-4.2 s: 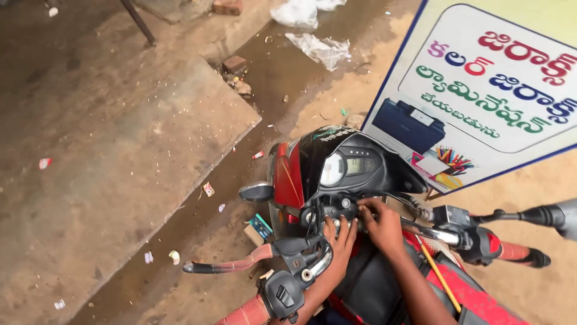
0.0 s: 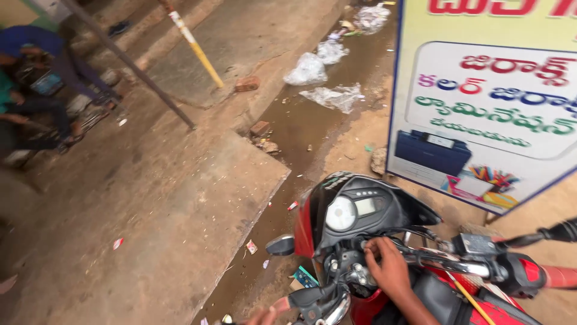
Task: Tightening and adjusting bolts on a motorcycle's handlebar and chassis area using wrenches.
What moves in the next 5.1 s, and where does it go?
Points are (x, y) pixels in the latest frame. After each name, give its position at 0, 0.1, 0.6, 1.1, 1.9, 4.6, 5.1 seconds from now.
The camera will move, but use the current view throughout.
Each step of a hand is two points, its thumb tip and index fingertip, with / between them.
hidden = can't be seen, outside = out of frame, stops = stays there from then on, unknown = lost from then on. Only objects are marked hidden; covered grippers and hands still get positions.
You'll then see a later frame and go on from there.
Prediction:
left hand: (265, 313)/(259, 293) (252, 324)/(244, 301) outside/(250, 319) outside outside outside outside
right hand: (372, 253)/(373, 250) (374, 252)/(377, 249) (379, 266)/(381, 261) (380, 266)/(382, 260) (368, 247)/(369, 236) outside unknown

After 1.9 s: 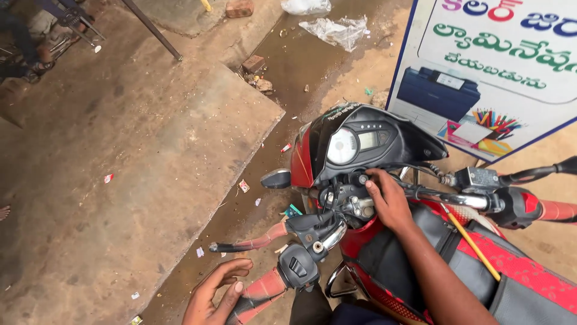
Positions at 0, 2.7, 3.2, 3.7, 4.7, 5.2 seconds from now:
left hand: (239, 280)/(245, 263) outside/(194, 285) (117, 317)/(137, 251) (233, 271)/(193, 228) (282, 259)/(277, 229) (287, 262)/(282, 235)
right hand: (368, 182)/(368, 172) (426, 262)/(425, 255) unknown

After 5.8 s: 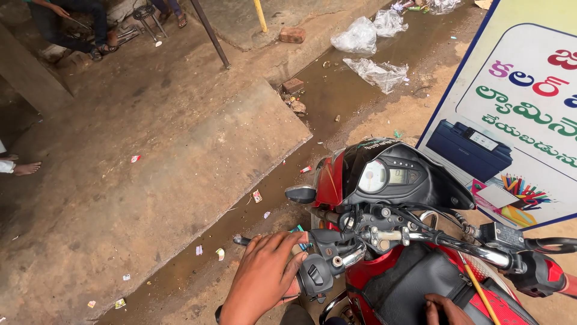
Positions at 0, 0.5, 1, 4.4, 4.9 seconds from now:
motorcycle handlebar with red grips: (389, 236) (388, 231) (387, 231) (377, 231) (385, 227)
left hand: (301, 256)/(302, 234) (301, 255)/(300, 231) (298, 250)/(298, 224) (286, 275)/(296, 253) (293, 268)/(301, 242)
right hand: (431, 302)/(431, 297) (424, 298)/(425, 293) (425, 297)/(424, 290) (382, 299)/(385, 284) (373, 287)/(377, 275)

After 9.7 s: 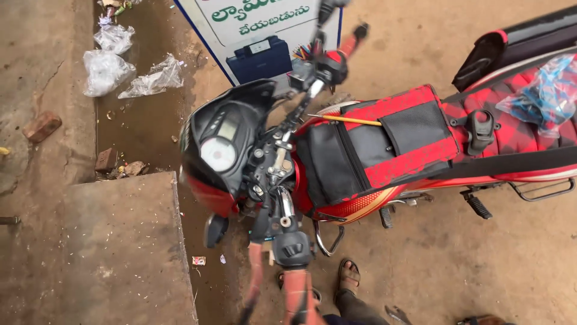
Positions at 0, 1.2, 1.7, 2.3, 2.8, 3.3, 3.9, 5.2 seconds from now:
silver double open-ended wrench: hidden hidden (237, 299) (179, 194) (196, 135) (245, 97) (286, 87) (306, 123)

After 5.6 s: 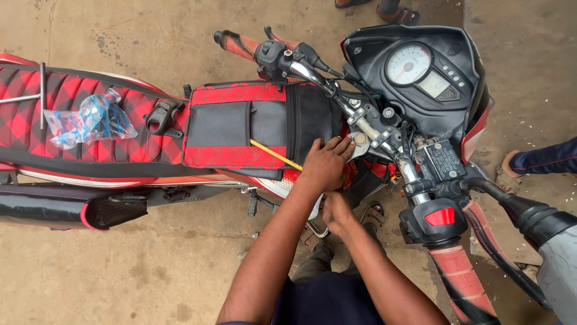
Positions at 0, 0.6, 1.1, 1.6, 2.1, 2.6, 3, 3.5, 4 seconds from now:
silver double open-ended wrench: (337, 173) (325, 189) (326, 181) (325, 180) (324, 176) (340, 181) (332, 201) (323, 174) (328, 151)
left hand: (339, 176)/(351, 143) (250, 198)/(251, 194) (246, 170)/(236, 171) (240, 165)/(237, 171) (242, 160)/(236, 169) (222, 144)/(225, 159) (230, 158)/(225, 155) (242, 181)/(235, 168) (233, 190)/(233, 187)
right hand: (324, 188)/(318, 183) (310, 203)/(304, 208) (309, 187)/(303, 190) (312, 180)/(303, 190) (312, 177)/(303, 189) (337, 198)/(330, 208) (330, 210)/(320, 220) (315, 177)/(302, 178) (317, 151)/(304, 149)

